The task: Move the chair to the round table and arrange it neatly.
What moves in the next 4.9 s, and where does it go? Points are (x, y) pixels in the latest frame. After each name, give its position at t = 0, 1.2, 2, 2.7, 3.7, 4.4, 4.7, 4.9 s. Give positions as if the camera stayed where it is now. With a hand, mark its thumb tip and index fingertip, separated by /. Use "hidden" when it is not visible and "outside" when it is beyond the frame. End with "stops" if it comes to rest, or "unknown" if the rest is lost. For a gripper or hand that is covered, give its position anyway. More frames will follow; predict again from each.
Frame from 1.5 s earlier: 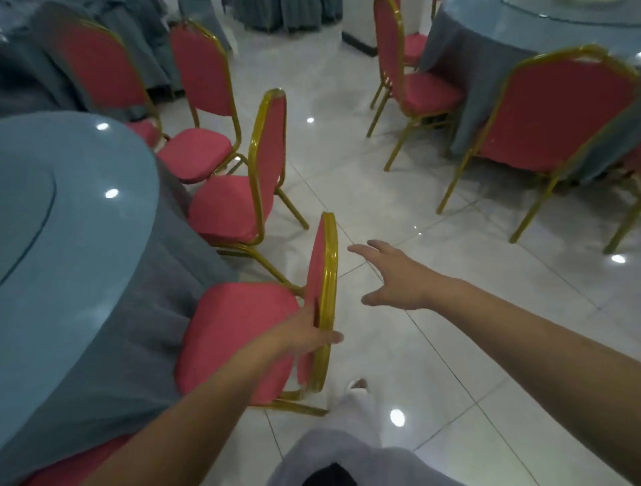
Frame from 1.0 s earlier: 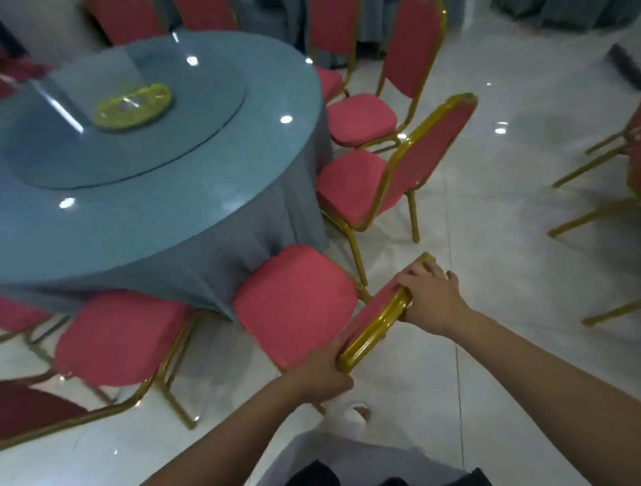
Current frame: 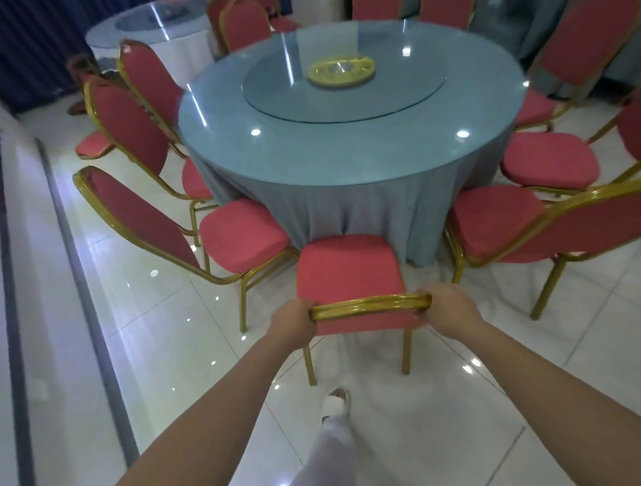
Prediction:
red chair with gold frame: (356, 296) (369, 276) (381, 271) stops
red chair with gold frame: (531, 225) (531, 225) (531, 225) (520, 229) (497, 227) (488, 229) stops
left hand: (311, 324)/(323, 319) (360, 294)/(356, 260) (639, 211)/(632, 163) (621, 202)/(619, 203) outside outside outside outside
right hand: (417, 311)/(416, 310) (449, 285)/(452, 246) outside outside outside outside outside outside

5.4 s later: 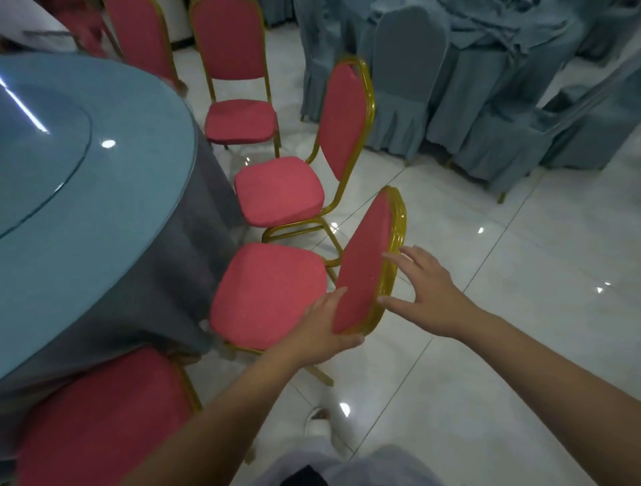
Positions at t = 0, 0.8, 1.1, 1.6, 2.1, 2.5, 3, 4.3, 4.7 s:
red chair with gold frame: (301, 291) (295, 292) (291, 296) (255, 288) stops
left hand: (368, 336)/(350, 284) (413, 269)/(375, 264) (389, 279)/(378, 277) (327, 277)/(317, 274) (312, 276)/(302, 269) (350, 197)/(316, 176) (400, 131)/(368, 117) (371, 106)/(354, 104) (363, 101)/(348, 104)
right hand: (377, 294)/(383, 251) (408, 215)/(380, 224) (395, 234)/(368, 216) (336, 219)/(314, 208) (327, 220)/(298, 202) (370, 178)/(352, 158) (402, 104)/(389, 88) (347, 71)/(346, 76) (354, 63)/(351, 62)

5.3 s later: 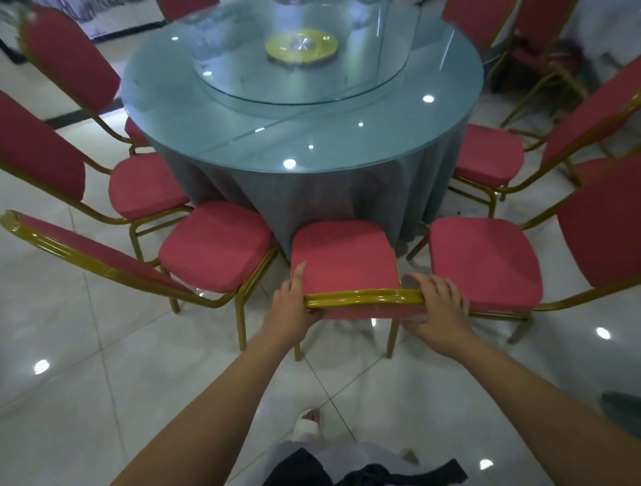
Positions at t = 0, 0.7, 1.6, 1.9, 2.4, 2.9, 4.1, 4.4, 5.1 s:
red chair with gold frame: (511, 261) (511, 261) (511, 261) (516, 250) (504, 258) (503, 252) (464, 216) (461, 216) (458, 224)
left hand: (328, 311)/(303, 261) (455, 317)/(458, 265) outside outside outside outside (629, 191)/(619, 187) (631, 196)/(614, 187) outside
right hand: (401, 320)/(411, 271) (510, 336)/(524, 300) outside outside outside outside outside/(630, 133) outside/(631, 135) outside

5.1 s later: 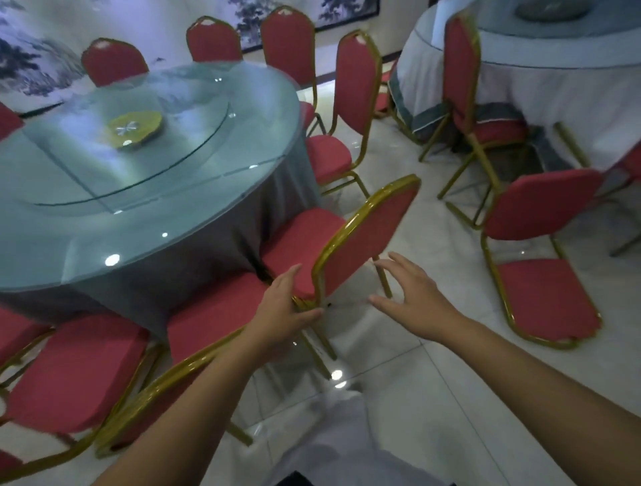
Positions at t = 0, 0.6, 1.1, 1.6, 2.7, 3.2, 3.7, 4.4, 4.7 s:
red chair with gold frame: (330, 246) (334, 251) (334, 241) (329, 246) (330, 237) (296, 252) stops
red chair with gold frame: (339, 138) (339, 138) (339, 138) (339, 138) (339, 138) (339, 138) (339, 138) (339, 138) (332, 117)
left hand: (322, 312)/(298, 264) (354, 243)/(363, 229) (376, 219)/(381, 211) (387, 219)/(394, 205) (398, 200)/(388, 194) (474, 113)/(459, 98) (424, 86)/(413, 78) (376, 31)/(361, 35) (369, 23)/(360, 31)
right hand: (370, 295)/(373, 261) (394, 197)/(380, 172) (411, 168)/(408, 172) (417, 162)/(411, 168) (429, 151)/(402, 139) (498, 108)/(485, 100) (459, 70)/(452, 65) (397, 27)/(391, 23) (371, 7)/(361, 13)

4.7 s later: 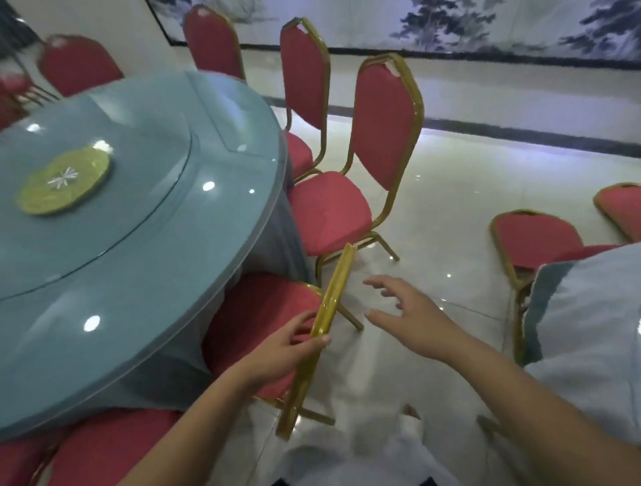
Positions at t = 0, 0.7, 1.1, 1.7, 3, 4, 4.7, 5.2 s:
red chair with gold frame: (275, 336) (287, 342) (288, 331) (305, 378) (299, 362) stops
red chair with gold frame: (346, 195) (346, 195) (346, 195) (346, 195) (346, 195) (366, 199) (346, 210) (348, 214)
left hand: (331, 338)/(327, 314) (317, 305)/(319, 302) (319, 346)/(311, 320) (354, 473)/(349, 435) (436, 145)/(398, 145) (462, 127)/(446, 124) (434, 152)/(430, 144) (431, 157)/(426, 156)
right hand: (365, 311)/(360, 280) (322, 271)/(317, 279) (356, 270)/(333, 288) (411, 365)/(364, 393) (427, 111)/(407, 113) (441, 93)/(424, 91) (416, 116)/(415, 110) (417, 114)/(411, 113)

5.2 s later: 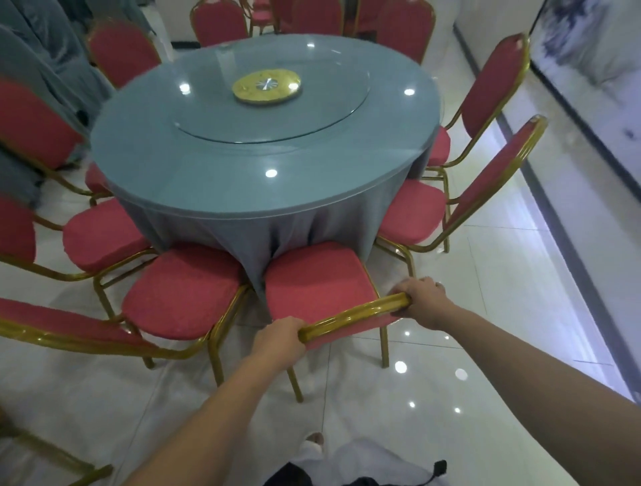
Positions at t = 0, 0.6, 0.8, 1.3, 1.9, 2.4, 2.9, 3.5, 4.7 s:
red chair with gold frame: (329, 299) (327, 297) (336, 282) (335, 284) (341, 281) stops
red chair with gold frame: (433, 208) (433, 208) (433, 208) (433, 208) (422, 202) (416, 209) (431, 220) (419, 215) hidden
left hand: (305, 345)/(312, 340) (400, 307)/(404, 295) (405, 283)/(408, 269) (397, 303)/(387, 278) (535, 175)/(505, 160) (526, 171)/(518, 170) (560, 191)/(577, 179) (533, 185)/(526, 178) outside
right hand: (391, 311)/(388, 302) (482, 312)/(482, 284) (501, 306)/(494, 280) (551, 264)/(539, 245) (566, 154)/(555, 128) (550, 127)/(550, 127) (585, 144)/(587, 143) (560, 141)/(552, 146) (632, 406)/(599, 413)

